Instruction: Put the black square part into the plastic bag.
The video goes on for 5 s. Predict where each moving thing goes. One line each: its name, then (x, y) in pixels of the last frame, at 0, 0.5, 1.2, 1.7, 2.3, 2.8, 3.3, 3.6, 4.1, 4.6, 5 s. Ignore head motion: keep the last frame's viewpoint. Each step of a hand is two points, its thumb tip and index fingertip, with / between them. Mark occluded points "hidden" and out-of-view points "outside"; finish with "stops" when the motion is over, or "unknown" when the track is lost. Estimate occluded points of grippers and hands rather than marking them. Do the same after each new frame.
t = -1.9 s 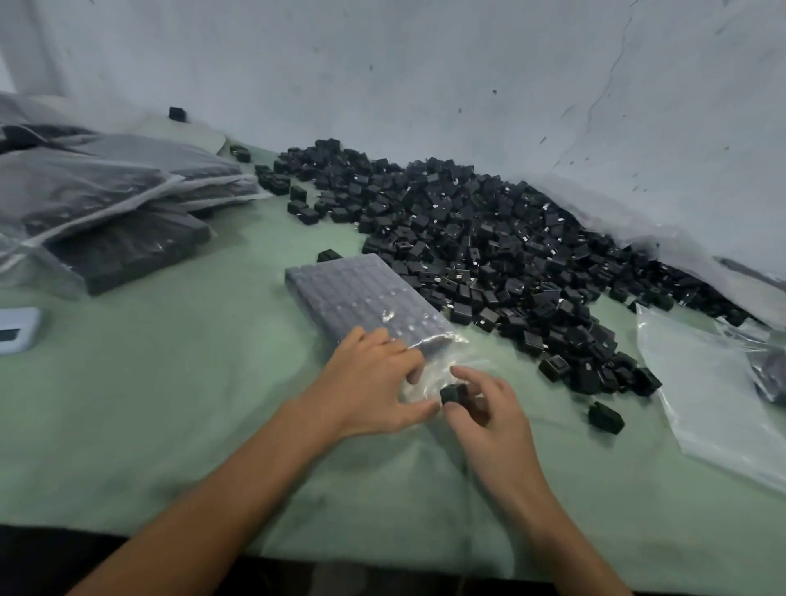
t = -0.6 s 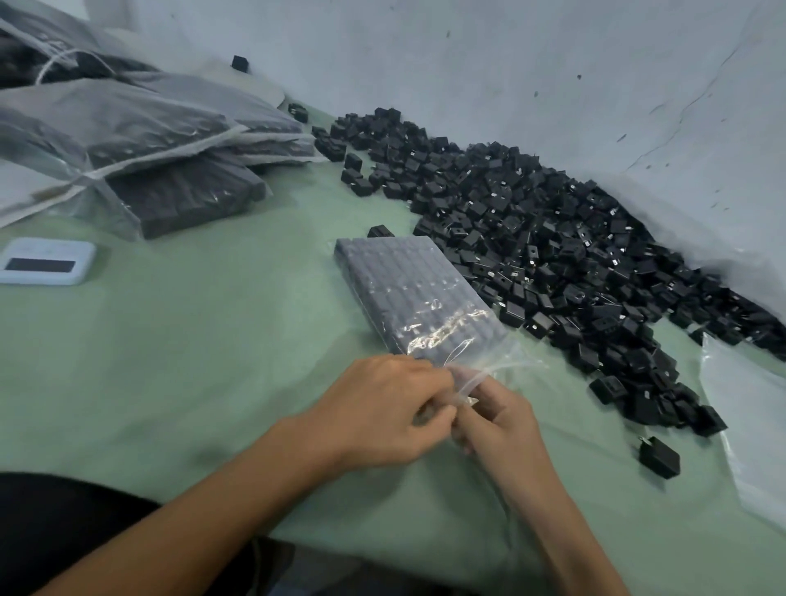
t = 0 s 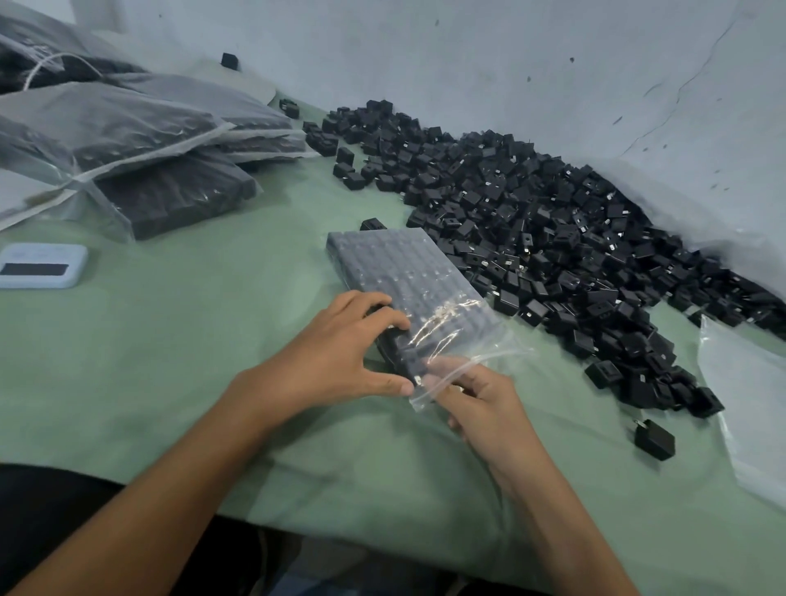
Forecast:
black square part: (655, 440) (655, 440) (655, 440) (659, 438) (644, 413) (563, 391) (469, 392) (441, 375) hidden hidden hidden
left hand: (414, 388)/(411, 324) (398, 328)/(406, 320) (408, 343)/(393, 308) (409, 339)/(394, 307) (413, 339)/(395, 307) (413, 339)/(397, 306) (413, 340)/(398, 306) (415, 339)/(398, 305) (412, 339)/(397, 303) (431, 335)/(406, 292) (435, 337)/(405, 292)
right hand: (424, 377)/(422, 366) (428, 366)/(417, 351) (412, 376)/(400, 383) (637, 443)/(645, 421) (644, 388)/(639, 398) (551, 409)/(565, 382) (445, 392)/(444, 382) (435, 384)/(430, 362) (424, 386)/(425, 359) (433, 392)/(420, 361) (583, 361)/(570, 350)

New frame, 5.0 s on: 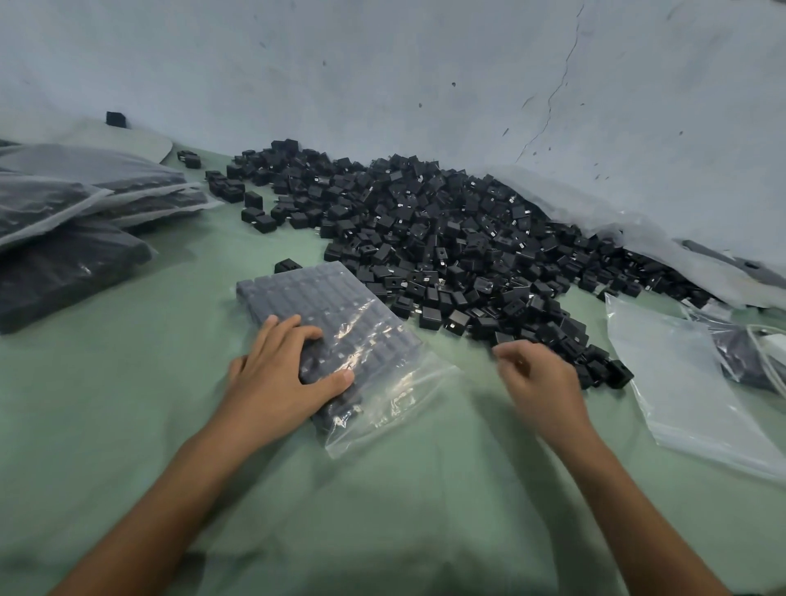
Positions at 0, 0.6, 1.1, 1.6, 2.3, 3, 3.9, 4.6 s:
black square part: (523, 366) (504, 396) (439, 423) (392, 401) hidden hidden hidden hidden
black square part: (502, 339) (502, 339) (502, 339) (502, 339) (502, 339) (500, 344) (427, 422) (388, 399)
left hand: (353, 372)/(322, 330) (352, 370)/(322, 330) (353, 372)/(324, 331) (352, 371)/(324, 331) (351, 368)/(333, 334) (349, 371)/(370, 376) stops
right hand: (503, 361)/(490, 354) (513, 388)/(500, 376) (434, 430)/(433, 405) (390, 398)/(383, 382) (380, 399)/(380, 392) (509, 337)/(496, 331) (436, 408)/(420, 400) (394, 397)/(384, 385)

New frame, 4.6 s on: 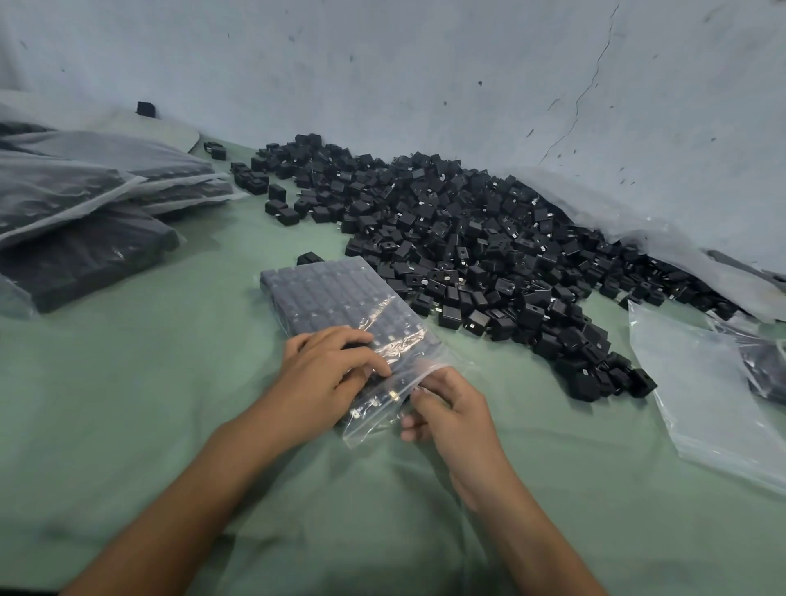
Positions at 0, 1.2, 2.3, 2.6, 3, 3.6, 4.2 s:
black square part: (501, 328) (501, 328) (520, 327) (526, 337) (463, 407) (441, 381) (436, 382)
left hand: (369, 364)/(390, 369) (353, 363)/(389, 358) (360, 367)/(396, 366) (373, 366)/(400, 366) (422, 372)/(405, 371) (409, 362)/(396, 377) (408, 367)/(400, 356)
right hand: (413, 393)/(405, 381) (406, 393)/(397, 374) (502, 327)/(514, 319) (519, 333)/(506, 331) (459, 383)/(444, 411) (445, 362)/(431, 373) (431, 379)/(425, 375)

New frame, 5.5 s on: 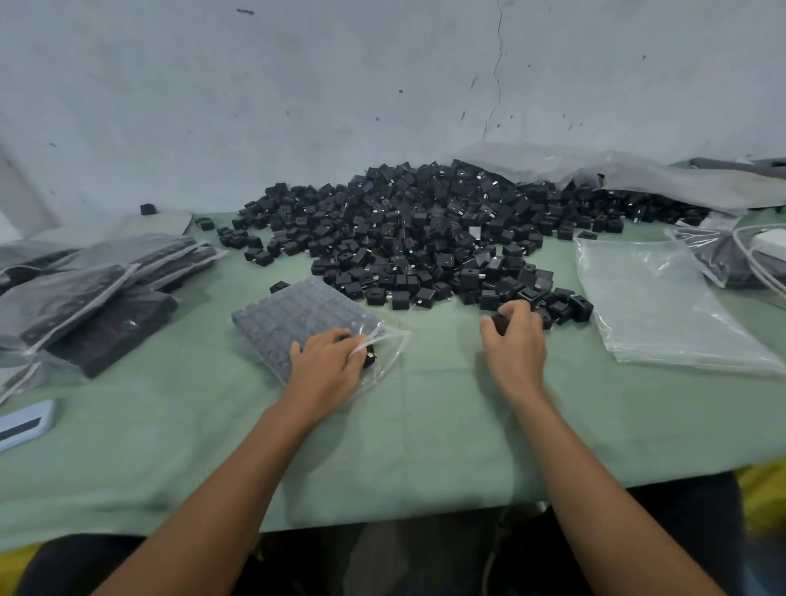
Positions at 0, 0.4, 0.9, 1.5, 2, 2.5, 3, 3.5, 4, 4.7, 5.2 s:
black square part: (501, 323) (397, 349) (392, 347) (378, 351) (376, 350) hidden hidden hidden hidden hidden hidden
black square part: (400, 300) (400, 300) (400, 300) (400, 300) (400, 300) (400, 300) (398, 299) (421, 315) (397, 343) (393, 340) (392, 337)
left hand: (359, 345)/(367, 337) (370, 327)/(362, 348) (368, 330)/(362, 344) (366, 339)/(362, 341) (366, 343)/(376, 324) (366, 344)/(378, 325) (361, 347)/(376, 323) (364, 342)/(377, 324) (383, 326)/(380, 333) (377, 331)/(381, 331) (374, 332)/(379, 331)
right hand: (488, 320)/(498, 312) (400, 335)/(394, 342) (396, 342)/(393, 332) (385, 355)/(383, 353) (394, 358)/(384, 354) (415, 337)/(405, 338) (395, 308)/(387, 286) (415, 318)/(426, 308) (388, 359)/(395, 341) (391, 349)/(398, 341) (392, 348)/(400, 343)

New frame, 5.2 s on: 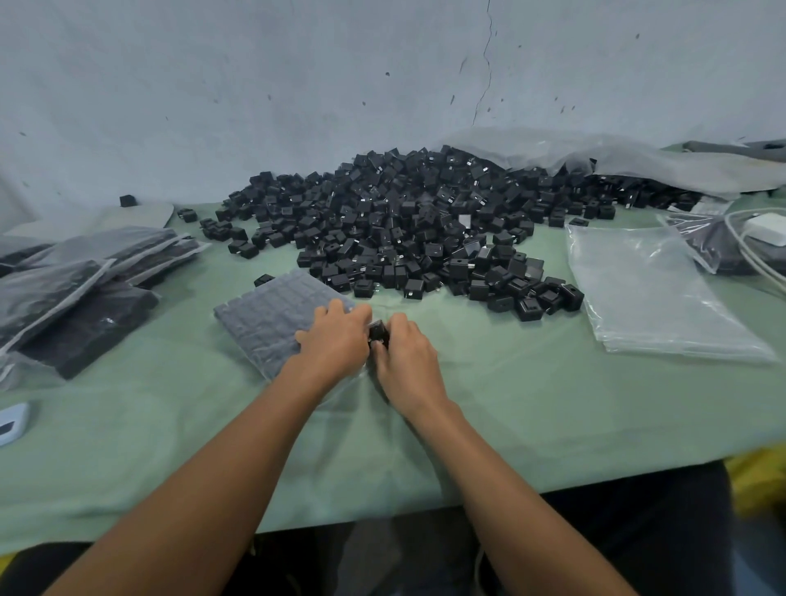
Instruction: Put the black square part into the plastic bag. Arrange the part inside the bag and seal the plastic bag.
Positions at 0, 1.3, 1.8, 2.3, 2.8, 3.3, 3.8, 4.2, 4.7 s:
black square part: (263, 280) (263, 280) (263, 280) (263, 280) (263, 280) (259, 279) (310, 312) (373, 353) (332, 353)
left hand: (360, 327)/(366, 326) (358, 337)/(347, 313) (359, 334)/(342, 311) (355, 339)/(341, 314) (348, 344)/(345, 316) (345, 349)/(344, 323) (344, 352)/(338, 322) (327, 365)/(320, 362) (317, 350)/(315, 353)
right hand: (379, 343)/(387, 338) (387, 340)/(382, 328) (382, 332)/(390, 333) (379, 338)/(387, 333) (381, 343)/(383, 333) (263, 282)/(261, 277) (257, 250)/(249, 255) (380, 373)/(383, 348) (324, 364)/(339, 367)

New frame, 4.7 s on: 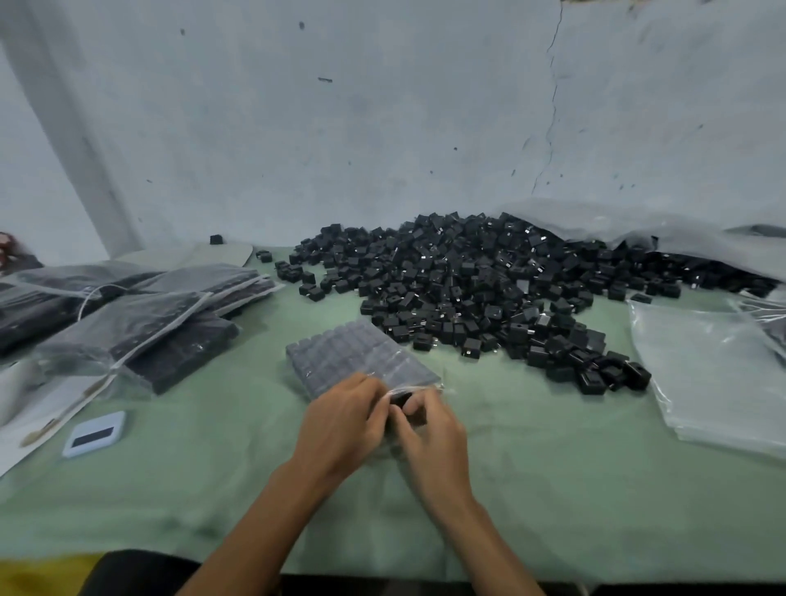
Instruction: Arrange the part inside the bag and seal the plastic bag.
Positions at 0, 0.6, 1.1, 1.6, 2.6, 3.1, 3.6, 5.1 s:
left hand: (387, 398)/(384, 401) (391, 396)/(390, 400) (379, 397)/(382, 400) (379, 405)/(383, 409) (379, 381)/(360, 380) (361, 368)/(373, 369) (406, 384)/(403, 387) (396, 388)/(390, 394)
right hand: (391, 412)/(406, 417) (377, 426)/(368, 414) (375, 417)/(381, 431) (368, 432)/(367, 424) (366, 428)/(365, 390) (371, 402)/(399, 374) (372, 434)/(371, 415) (375, 414)/(371, 377)

